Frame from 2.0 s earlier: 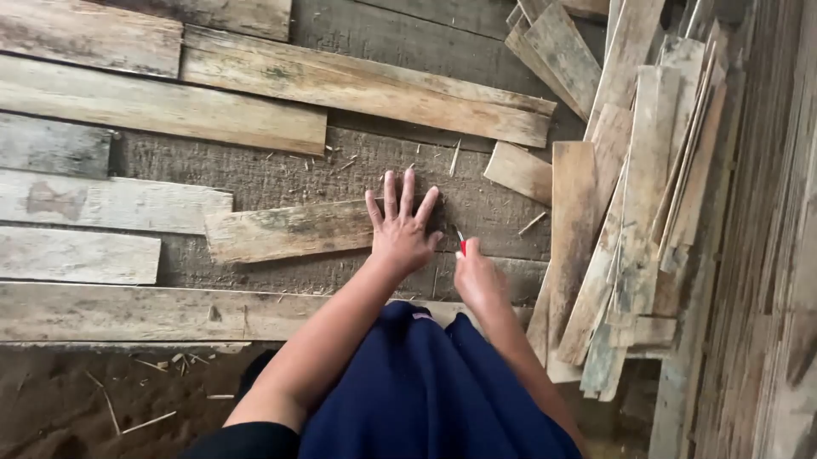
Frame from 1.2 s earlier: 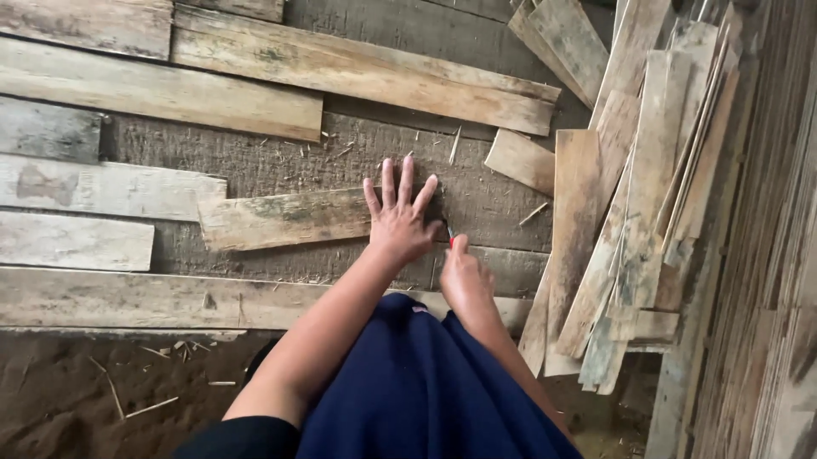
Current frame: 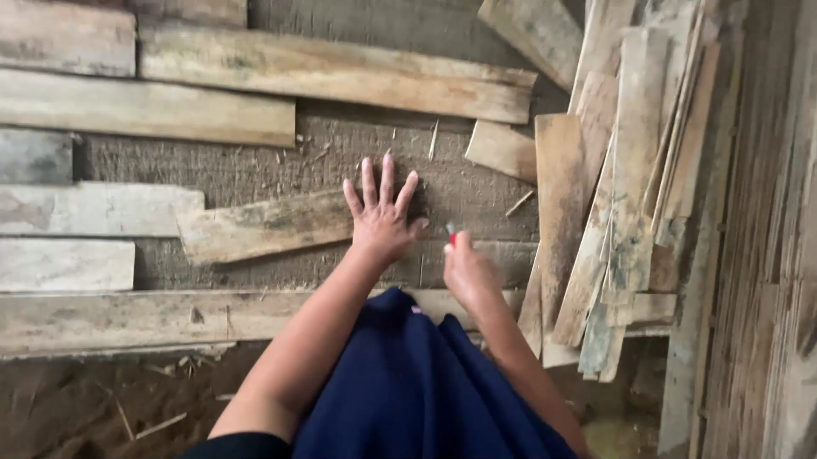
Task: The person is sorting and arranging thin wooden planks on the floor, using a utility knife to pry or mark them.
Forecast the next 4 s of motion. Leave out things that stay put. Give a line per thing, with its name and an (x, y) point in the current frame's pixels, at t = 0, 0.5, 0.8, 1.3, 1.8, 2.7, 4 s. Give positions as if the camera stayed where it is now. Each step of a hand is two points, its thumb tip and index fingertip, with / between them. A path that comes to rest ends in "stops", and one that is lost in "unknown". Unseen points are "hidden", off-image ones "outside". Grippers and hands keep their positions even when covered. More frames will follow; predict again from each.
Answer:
red utility knife: (453, 238) (434, 202) (431, 201) (460, 223) (524, 251) (503, 227) (455, 219)
plank with dark-stained end: (300, 219) (300, 219) (300, 219) (307, 215) (318, 227) (319, 205) (319, 205)
left hand: (425, 224)/(412, 177) (420, 225)/(411, 179) (419, 220)/(410, 174) (416, 228)/(406, 171) (429, 202)/(440, 183) (427, 201)/(430, 161) (433, 215)/(437, 174)
right hand: (449, 250)/(460, 245) (431, 211)/(439, 204) (430, 211)/(442, 198) (456, 229)/(464, 228) (452, 215)/(443, 208) (496, 222)/(510, 210) (446, 201)/(454, 202)

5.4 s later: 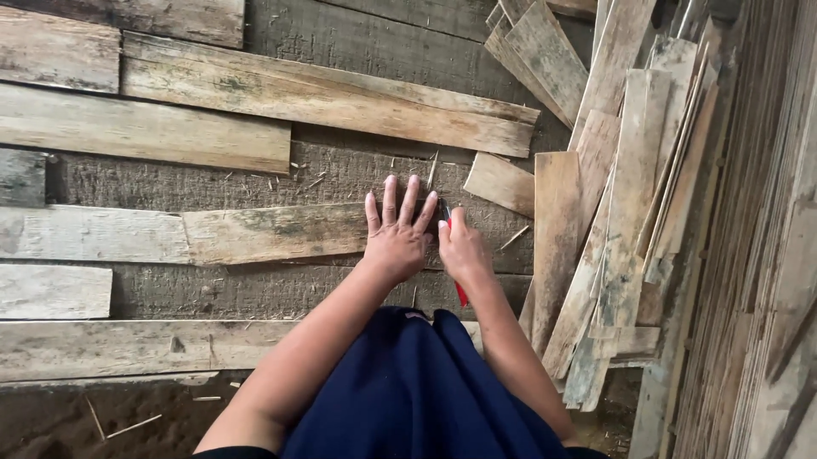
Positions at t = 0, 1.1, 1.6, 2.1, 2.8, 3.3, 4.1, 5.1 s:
red utility knife: (452, 240) (450, 251) (449, 251) (462, 255) (449, 250) (511, 251) hidden (465, 289)
plank with dark-stained end: (313, 231) (313, 231) (313, 231) (313, 231) (313, 231) (312, 219) (328, 235) (247, 194)
left hand: (429, 236)/(431, 196) (435, 240)/(430, 191) (436, 236)/(430, 188) (437, 237)/(433, 188) (435, 231)/(428, 182) (431, 228)/(427, 180) (319, 263)/(311, 237) (108, 238)/(91, 208)
right hand: (440, 226)/(447, 226) (445, 253)/(452, 247) (443, 259)/(453, 252) (453, 254)/(460, 254) (443, 248)/(450, 246) (494, 253)/(517, 234) (466, 247)/(465, 224) (352, 209)/(328, 170)

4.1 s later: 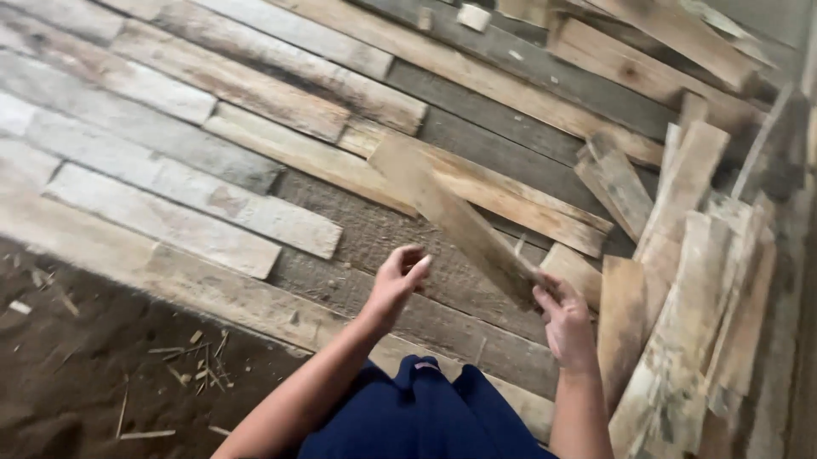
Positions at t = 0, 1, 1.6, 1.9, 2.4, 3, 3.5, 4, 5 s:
plank with dark-stained end: (457, 223) (391, 214) (395, 175) (465, 132) (495, 87) (509, 124) (518, 122) (521, 122) (527, 150)
left hand: (430, 259)/(423, 250) (285, 220)/(290, 198) (313, 169)/(314, 159) (375, 131)/(380, 119) (399, 70)/(414, 44) (411, 94)/(428, 74) (445, 98)/(452, 89) (454, 118)/(462, 94) (450, 137)/(459, 113)
right hand: (535, 288)/(537, 271) (442, 259)/(437, 222) (448, 244)/(452, 194) (500, 202)/(507, 162) (515, 150)/(518, 113) (539, 182)/(541, 144) (547, 192)/(543, 158) (554, 188)/(557, 156) (590, 213)/(594, 212)

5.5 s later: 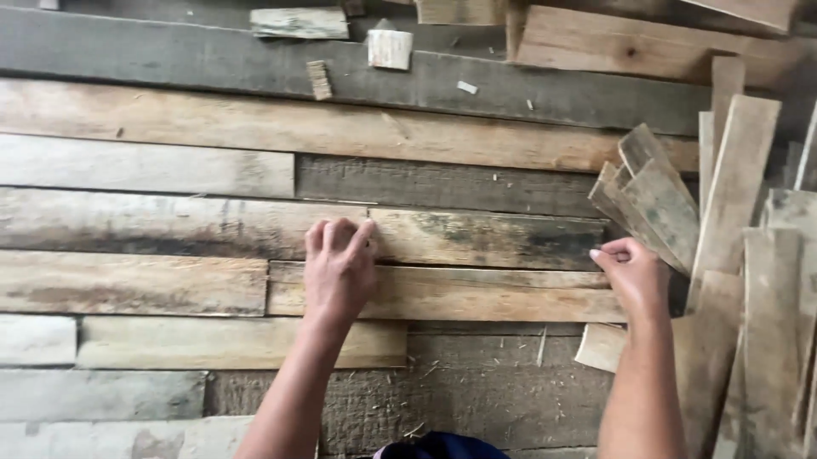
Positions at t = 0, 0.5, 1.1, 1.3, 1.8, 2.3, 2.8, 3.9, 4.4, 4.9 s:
long narrow brown plank: (715, 325) (715, 325) (715, 325) (715, 325) (715, 325) (715, 325) (715, 325) (715, 325) (727, 455) outside
wide orange-brown plank: (686, 382) (686, 382) (686, 382) (686, 382) (686, 382) (686, 382) (686, 382) (704, 355) (754, 354) (774, 376)
left hand: (370, 253)/(373, 225) (371, 249)/(373, 224) (362, 243)/(371, 212) (362, 247)/(373, 216) (365, 255)/(370, 212) (374, 366)/(363, 337) (371, 367)/(363, 334) outside/(493, 454) outside/(508, 445) outside/(519, 456)
right hand: (596, 260)/(603, 254) (593, 259)/(602, 264) (589, 263)/(600, 258) (587, 262)/(599, 256) (595, 252)/(613, 237) (452, 338)/(449, 328) (450, 300)/(447, 282) (671, 383)/(713, 366) (731, 390)/(738, 355) (728, 407)/(722, 419)

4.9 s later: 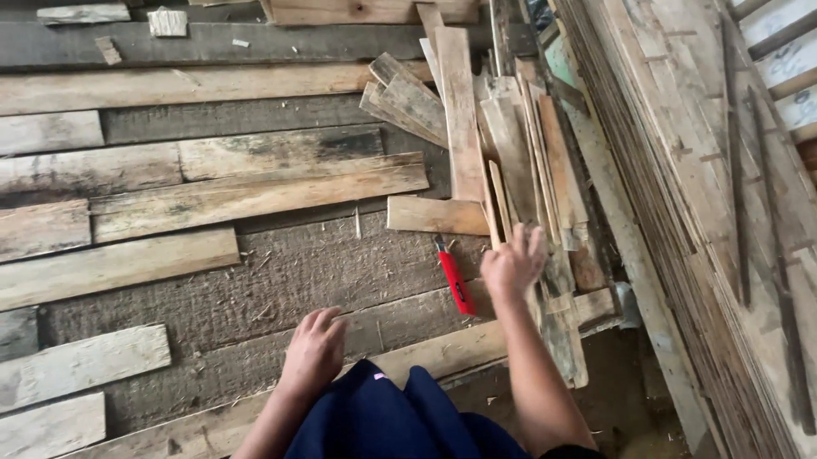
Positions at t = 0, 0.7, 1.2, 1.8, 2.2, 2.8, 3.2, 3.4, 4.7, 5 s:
red utility knife: (454, 279) (454, 279) (454, 279) (454, 279) (460, 290) (447, 301) (462, 308) (458, 304) (459, 305) (469, 286)
long narrow brown plank: (500, 274) (229, 311) (245, 328) (242, 335) (223, 343) (258, 256) (271, 368) (267, 369) (238, 319) (235, 320)
wide orange-brown plank: (507, 217) (483, 263) stops
left hand: (342, 335)/(346, 320) (214, 316)/(237, 310) (219, 333)/(240, 326) (240, 334)/(256, 331) (218, 342)/(235, 332) (255, 248)/(246, 260) (318, 338)/(328, 320) (317, 341)/(325, 328) (293, 305)/(308, 286) (307, 312)/(323, 290)
right hand: (495, 252)/(493, 262) (412, 283)/(433, 260) (445, 292)/(455, 271) (462, 295)/(466, 275) (462, 295)/(471, 278) (437, 294)/(445, 289) (454, 293)/(461, 293) (445, 297)/(454, 297) (449, 307)/(455, 305) (462, 289)/(466, 288)

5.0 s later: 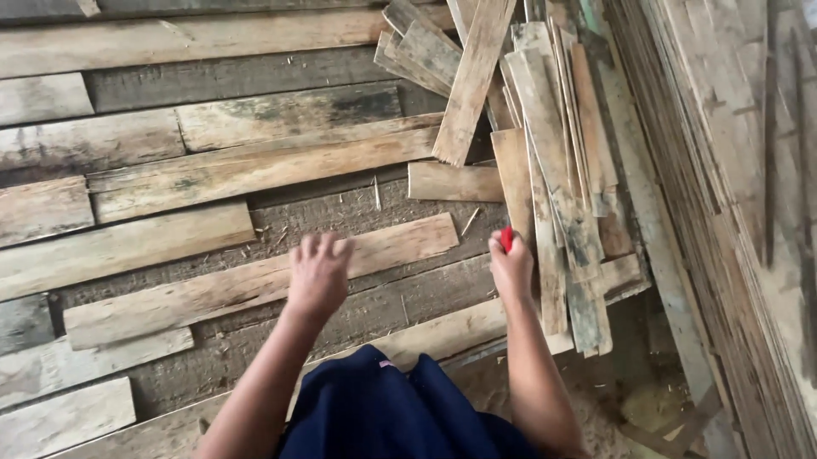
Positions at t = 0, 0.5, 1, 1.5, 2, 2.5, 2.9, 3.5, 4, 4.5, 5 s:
red utility knife: (507, 240) (479, 156) (528, 258) (503, 379) (503, 392) (479, 285) (440, 283) (453, 260) (444, 245) (425, 233) (428, 250)
long narrow brown plank: (266, 280) (271, 282) (290, 290) stops
medium tan plank: (475, 77) (481, 74) (490, 139) (434, 292) (443, 302) (433, 301) (426, 293) (426, 292) (426, 300) stops
left hand: (335, 268)/(350, 245) (393, 279)/(392, 245) (396, 274)/(395, 250) (383, 257)/(382, 229) (421, 270)/(412, 237) (413, 279)/(409, 238) stops
right hand: (493, 241)/(495, 239) (454, 160)/(472, 156) (488, 256)/(493, 251) (484, 394)/(484, 359) (478, 402)/(481, 365) (462, 296)/(464, 285) (407, 320)/(435, 286) (444, 277)/(453, 269) (437, 263)/(442, 253) (424, 255)/(428, 244) (435, 276)/(436, 258)

